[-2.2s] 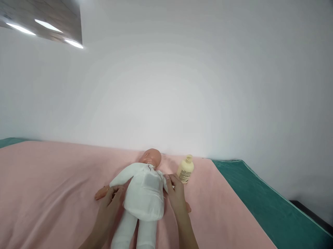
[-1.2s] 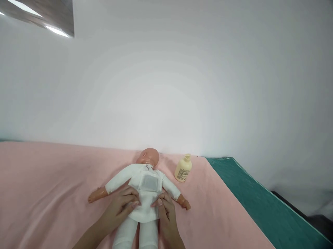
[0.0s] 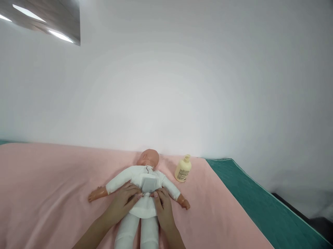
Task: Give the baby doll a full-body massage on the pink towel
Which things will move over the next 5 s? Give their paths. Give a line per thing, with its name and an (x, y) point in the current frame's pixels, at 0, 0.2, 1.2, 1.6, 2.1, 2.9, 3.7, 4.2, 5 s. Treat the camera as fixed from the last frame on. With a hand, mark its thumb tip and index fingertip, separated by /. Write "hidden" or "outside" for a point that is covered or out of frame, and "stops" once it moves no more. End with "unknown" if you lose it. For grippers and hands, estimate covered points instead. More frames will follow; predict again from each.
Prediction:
left hand: (142, 193)/(142, 200) (142, 182)/(142, 191) (146, 178)/(148, 178) (145, 177)/(147, 176) (145, 177)/(146, 175) (143, 178)/(145, 176) (135, 209)/(144, 215) (139, 206)/(144, 206) (142, 193)/(145, 195)
right hand: (156, 191)/(151, 197) (162, 179)/(156, 185) (152, 177)/(148, 178) (152, 177)/(148, 177) (150, 177)/(146, 175) (158, 178)/(152, 180) (154, 206)/(148, 213) (151, 196)/(145, 204) (153, 185)/(148, 194)

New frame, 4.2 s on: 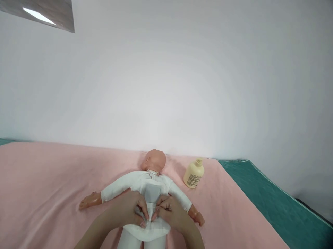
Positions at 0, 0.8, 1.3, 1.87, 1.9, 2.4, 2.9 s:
left hand: (143, 222)/(149, 223) (147, 204)/(150, 206) (153, 199)/(151, 205) (151, 189)/(152, 189) (151, 189)/(152, 190) (148, 186)/(151, 180) (148, 186)/(150, 176)
right hand: (157, 209)/(151, 219) (160, 195)/(154, 206) (158, 193)/(154, 204) (157, 182)/(152, 188) (157, 182)/(151, 188) (156, 183)/(152, 183) (155, 184)/(152, 179)

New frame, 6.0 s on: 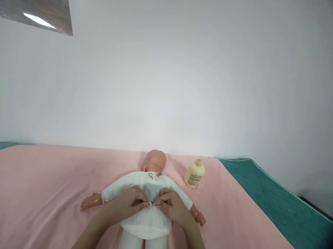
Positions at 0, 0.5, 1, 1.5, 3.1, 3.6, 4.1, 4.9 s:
left hand: (147, 200)/(146, 208) (148, 187)/(148, 191) (152, 191)/(154, 185) (151, 189)/(153, 182) (136, 247)/(149, 232) (146, 214)/(148, 225) unknown
right hand: (157, 200)/(152, 206) (160, 186)/(154, 189) (154, 189)/(150, 187) (153, 188)/(150, 183) (160, 225)/(148, 233) (166, 213)/(153, 221) (162, 207)/(152, 213) (160, 201)/(154, 207)

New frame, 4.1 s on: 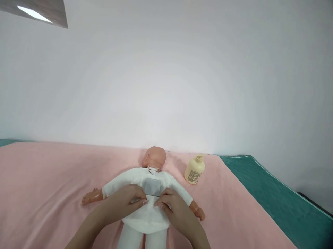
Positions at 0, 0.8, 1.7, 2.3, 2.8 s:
right hand: (163, 203)/(152, 209) (161, 196)/(154, 203) (159, 177)/(155, 182) (159, 178)/(154, 180) (158, 178)/(154, 178)

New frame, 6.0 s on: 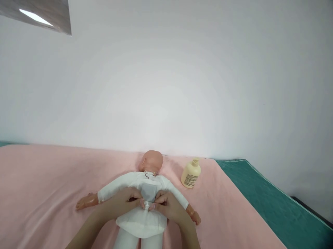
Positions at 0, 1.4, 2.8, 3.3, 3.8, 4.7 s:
left hand: (145, 199)/(141, 207) (145, 181)/(146, 182) (145, 184)/(147, 178) (129, 239)/(138, 229) (134, 225)/(136, 218) (136, 216)/(145, 204)
right hand: (150, 203)/(151, 210) (156, 181)/(150, 186) (153, 181)/(151, 176) (152, 225)/(146, 230) (151, 222)/(145, 229) (157, 203)/(150, 209)

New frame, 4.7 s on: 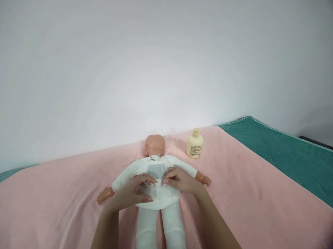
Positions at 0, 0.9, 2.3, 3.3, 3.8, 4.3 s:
left hand: (150, 195)/(156, 182) (150, 174)/(151, 170) (151, 168)/(152, 161) (154, 212)/(160, 202) (153, 199)/(156, 193) (153, 194)/(156, 191)
right hand: (166, 179)/(161, 185) (164, 170)/(163, 177) (157, 170)/(156, 161) (164, 199)/(160, 207) (162, 192)/(160, 199) (164, 186)/(160, 193)

